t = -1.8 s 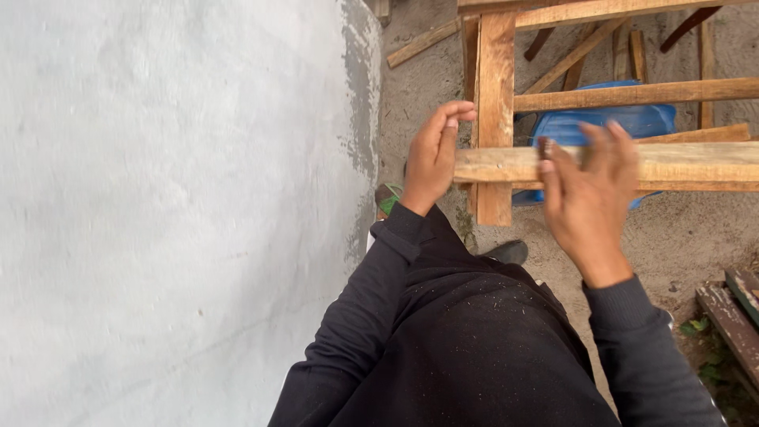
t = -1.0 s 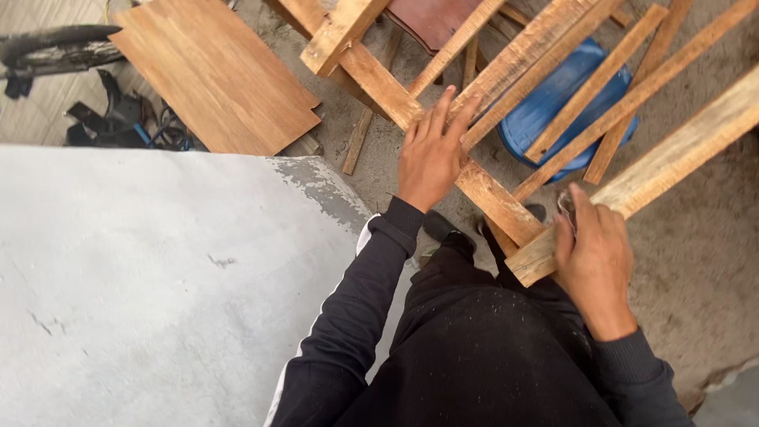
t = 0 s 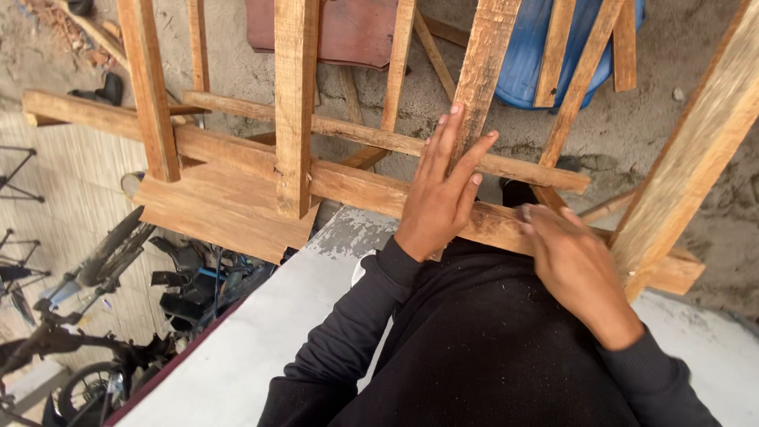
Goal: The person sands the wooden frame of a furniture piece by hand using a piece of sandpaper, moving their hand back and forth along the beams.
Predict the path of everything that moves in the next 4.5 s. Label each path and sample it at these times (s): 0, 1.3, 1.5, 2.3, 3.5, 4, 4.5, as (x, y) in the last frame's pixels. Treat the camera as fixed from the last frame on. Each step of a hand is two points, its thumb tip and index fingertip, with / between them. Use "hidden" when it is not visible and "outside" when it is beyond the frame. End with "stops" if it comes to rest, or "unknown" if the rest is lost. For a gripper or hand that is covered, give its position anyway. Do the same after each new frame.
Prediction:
small piece of reddish-brown sandpaper: (522, 213) (522, 208) (521, 207) (486, 195) (464, 210) (488, 199) (508, 198)
right hand: (519, 229)/(516, 217) (526, 211)/(528, 208) (514, 219)/(522, 213) (502, 199)/(498, 199) (471, 220)/(464, 217) (491, 224)/(491, 209) (489, 249)/(501, 199)

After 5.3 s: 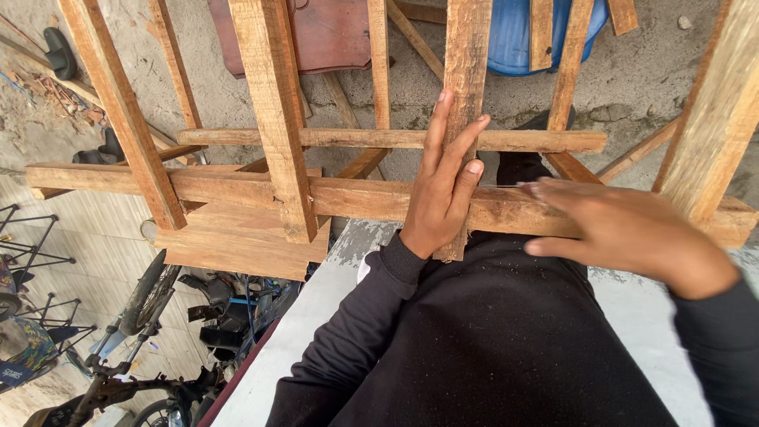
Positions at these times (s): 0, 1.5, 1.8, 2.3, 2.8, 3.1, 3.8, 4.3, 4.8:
small piece of reddish-brown sandpaper: (528, 189) (548, 219) (585, 217) (553, 218) (597, 221) (560, 232) (527, 228) (554, 234) (509, 226)
left hand: (478, 158)/(484, 123) (507, 198)/(527, 178) (506, 202)/(530, 187) (506, 194)/(530, 181) (508, 192)/(528, 181) (505, 193)/(527, 185) (508, 196)/(527, 188) (506, 191)/(524, 185) (493, 190)/(514, 180)
right hand: (536, 252)/(546, 195) (534, 232)/(532, 228) (570, 203)/(599, 211) (564, 221)/(554, 227) (604, 215)/(614, 230) (552, 234)/(548, 237) (523, 224)/(516, 246) (571, 236)/(565, 244) (514, 223)/(509, 242)

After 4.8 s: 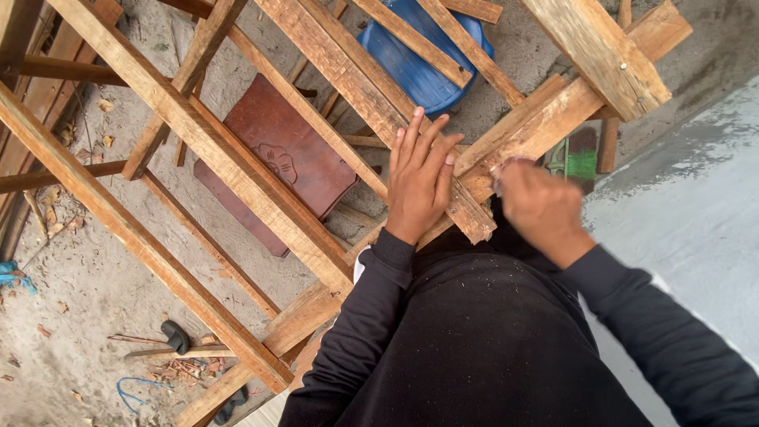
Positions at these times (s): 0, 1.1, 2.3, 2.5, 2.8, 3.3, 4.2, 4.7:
small piece of reddish-brown sandpaper: (503, 173) (438, 195) (388, 219) (391, 227) (387, 222) (390, 224) (396, 226) (401, 234)
left hand: (450, 153)/(460, 135) (338, 220)/(339, 205) (319, 236)/(326, 223) stops
right hand: (502, 167)/(516, 185) (435, 224)/(434, 223) (384, 222)/(394, 221) (388, 224)/(396, 220) (386, 231)/(385, 205) (362, 274)/(362, 230) (385, 238)/(396, 237) (405, 232)/(421, 242)

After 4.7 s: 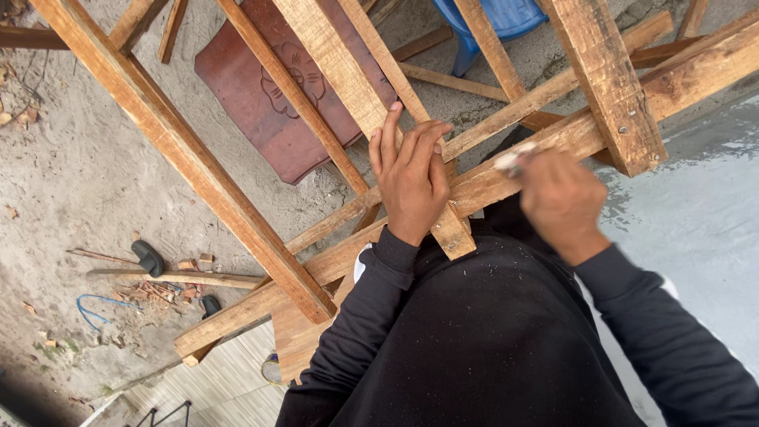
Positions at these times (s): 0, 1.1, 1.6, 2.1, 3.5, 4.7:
small piece of reddish-brown sandpaper: (515, 161) (542, 138) (518, 133) hidden hidden (491, 180)
right hand: (524, 158)/(539, 173) (534, 141)/(546, 163) (502, 150)/(514, 149) (466, 164)/(478, 174) (455, 175)/(465, 177) (496, 198)/(505, 195)

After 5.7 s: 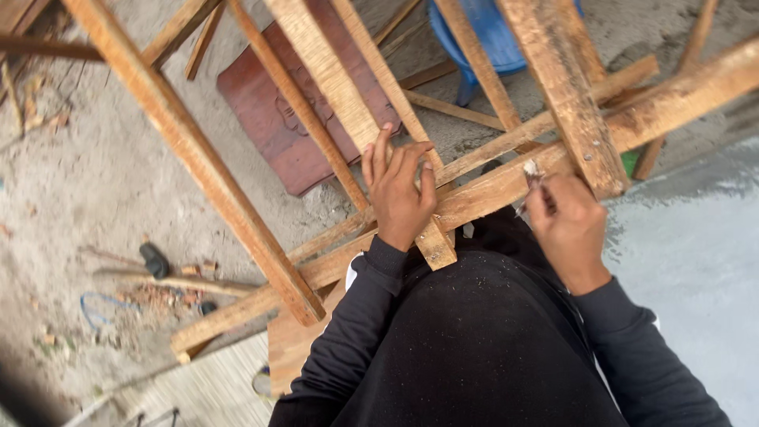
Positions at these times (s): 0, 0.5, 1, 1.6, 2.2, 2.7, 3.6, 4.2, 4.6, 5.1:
small piece of reddish-brown sandpaper: (535, 179) (506, 176) (523, 183) (494, 213) (520, 205) (535, 198) (544, 187) (488, 197) (510, 173) (456, 205)
left hand: (425, 161)/(432, 146) (424, 154)/(431, 139) (428, 164)/(434, 149) (433, 174)/(442, 166) (438, 168)/(445, 159) (437, 169)/(443, 157) (438, 165)/(443, 155) (432, 177)/(441, 161) (429, 176)/(439, 160) (419, 181)/(429, 160)
right hand: (536, 182)/(539, 198) (505, 190)/(506, 191) (520, 192)/(524, 202) (491, 217)/(496, 225) (522, 205)/(523, 216) (546, 195)/(545, 202) (545, 188)/(553, 189) (491, 199)/(491, 205) (517, 175)/(516, 186) (455, 205)/(452, 207)

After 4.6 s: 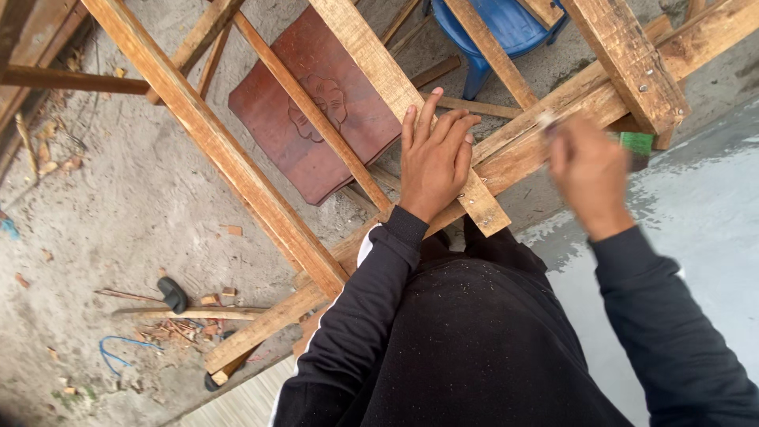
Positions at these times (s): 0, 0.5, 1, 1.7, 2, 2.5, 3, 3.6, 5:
small piece of reddish-brown sandpaper: (549, 126) (498, 164) (455, 191) (458, 161) (448, 182) (427, 198) (422, 205) (372, 241) (359, 228)
left hand: (467, 136)/(476, 120) (457, 143)/(465, 122) (457, 140)/(466, 119) (314, 226)/(319, 216) (321, 225)/(323, 219) (319, 225)/(319, 220) (319, 225)/(320, 221) (324, 227)/(327, 223) (307, 207)/(307, 203)
right hand: (557, 126)/(558, 139) (497, 164)/(493, 167) (470, 204)/(471, 200) (468, 178)/(476, 189) (450, 188)/(448, 185) (429, 209)/(427, 203) (417, 216)/(414, 212) (384, 252)/(380, 247) (362, 229)/(364, 229)

